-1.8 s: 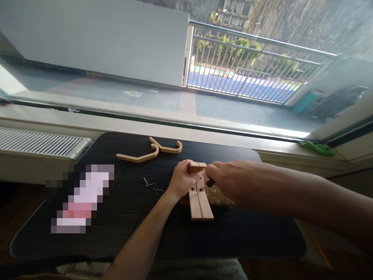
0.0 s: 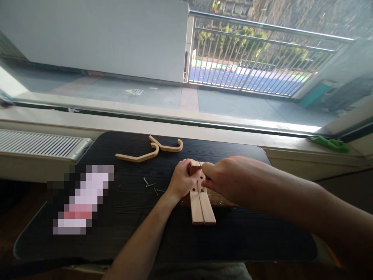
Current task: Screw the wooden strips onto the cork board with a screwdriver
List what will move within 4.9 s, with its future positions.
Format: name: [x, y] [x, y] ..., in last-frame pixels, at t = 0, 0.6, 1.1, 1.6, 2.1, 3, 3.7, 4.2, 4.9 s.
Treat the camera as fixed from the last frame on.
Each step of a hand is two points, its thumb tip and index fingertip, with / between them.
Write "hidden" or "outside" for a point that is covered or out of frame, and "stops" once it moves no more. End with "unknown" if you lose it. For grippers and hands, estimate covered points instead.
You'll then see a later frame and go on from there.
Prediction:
stubby black screwdriver: [206, 180] [202, 171] [213, 163] [215, 164] [211, 164] [215, 164] [214, 162] [215, 167] [213, 166]
left hand: [197, 173]/[197, 171] [196, 167]/[198, 166] [197, 163]/[199, 161] [197, 166]/[198, 163] [199, 166]/[200, 161] stops
right hand: [214, 182]/[217, 188] [202, 171]/[196, 175] [212, 158]/[205, 163] [216, 164]/[205, 163] [211, 163]/[208, 173] [217, 160]/[205, 167] [209, 166]/[198, 155] [216, 167]/[204, 165] [215, 166]/[203, 164]

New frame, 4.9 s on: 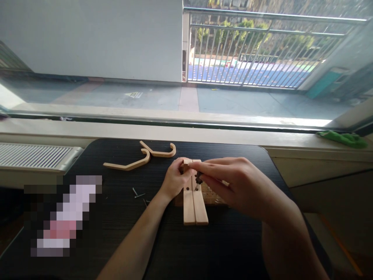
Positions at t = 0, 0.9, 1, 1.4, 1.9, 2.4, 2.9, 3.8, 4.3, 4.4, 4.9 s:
right hand: [201, 178]/[187, 175] [199, 174]/[198, 171] [201, 174]/[199, 173] [212, 174]/[210, 175] [210, 177]/[210, 177] [205, 176]/[199, 172] [198, 176]/[192, 168] [200, 177]/[197, 173] [206, 176]/[203, 171] [208, 176]/[206, 170] [207, 179]/[206, 181]

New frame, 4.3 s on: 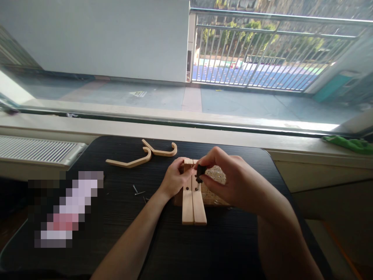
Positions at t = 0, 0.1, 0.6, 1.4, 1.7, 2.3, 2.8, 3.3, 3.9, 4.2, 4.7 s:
right hand: [206, 177]/[203, 171] [209, 176]/[206, 171] [207, 180]/[205, 181] [199, 178]/[198, 179] [200, 180]/[195, 178] [198, 179]/[197, 180] [197, 172]/[200, 175] [200, 179]/[194, 180] [198, 173]/[200, 174] [197, 173]/[195, 173] [205, 174]/[203, 175]

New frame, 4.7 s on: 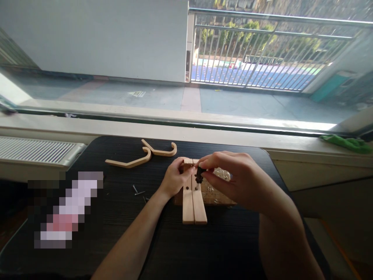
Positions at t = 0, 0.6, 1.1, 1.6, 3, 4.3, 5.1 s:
right hand: [205, 173]/[203, 175] [202, 178]/[205, 179] [199, 173]/[205, 176] [197, 178]/[196, 179] [201, 179]/[199, 175] [197, 185]/[188, 180] [201, 183]/[204, 181]

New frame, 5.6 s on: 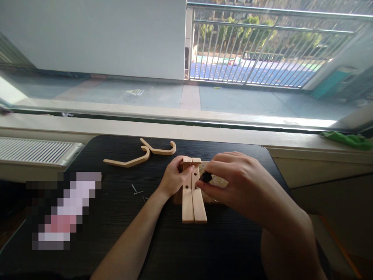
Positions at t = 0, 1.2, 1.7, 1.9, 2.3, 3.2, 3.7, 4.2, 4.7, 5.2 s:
stubby black screwdriver: [205, 177] [201, 169] [201, 167] [199, 170] [199, 176] [202, 178] [204, 172] [202, 169] [199, 175] [200, 175]
right hand: [198, 182]/[204, 182] [198, 176]/[196, 170] [199, 173]/[197, 167] [197, 175]/[186, 166] [204, 177]/[182, 166] [202, 179]/[194, 174] [200, 177]/[198, 171] [197, 172]/[196, 165] [204, 174]/[184, 164] [207, 175]/[188, 169]

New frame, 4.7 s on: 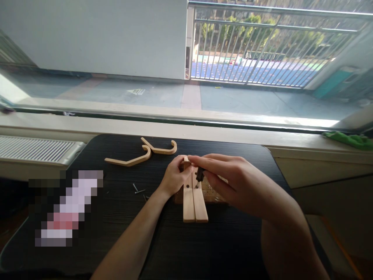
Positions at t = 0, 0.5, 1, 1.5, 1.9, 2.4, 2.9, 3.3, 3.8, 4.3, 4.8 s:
right hand: [205, 173]/[185, 164] [208, 174]/[190, 168] [205, 177]/[197, 171] [203, 177]/[205, 173] [202, 175]/[207, 175] [200, 176]/[191, 169] [199, 178]/[195, 170] [198, 178]/[200, 172] [201, 174]/[188, 165] [206, 177]/[187, 170] [201, 181]/[193, 174]

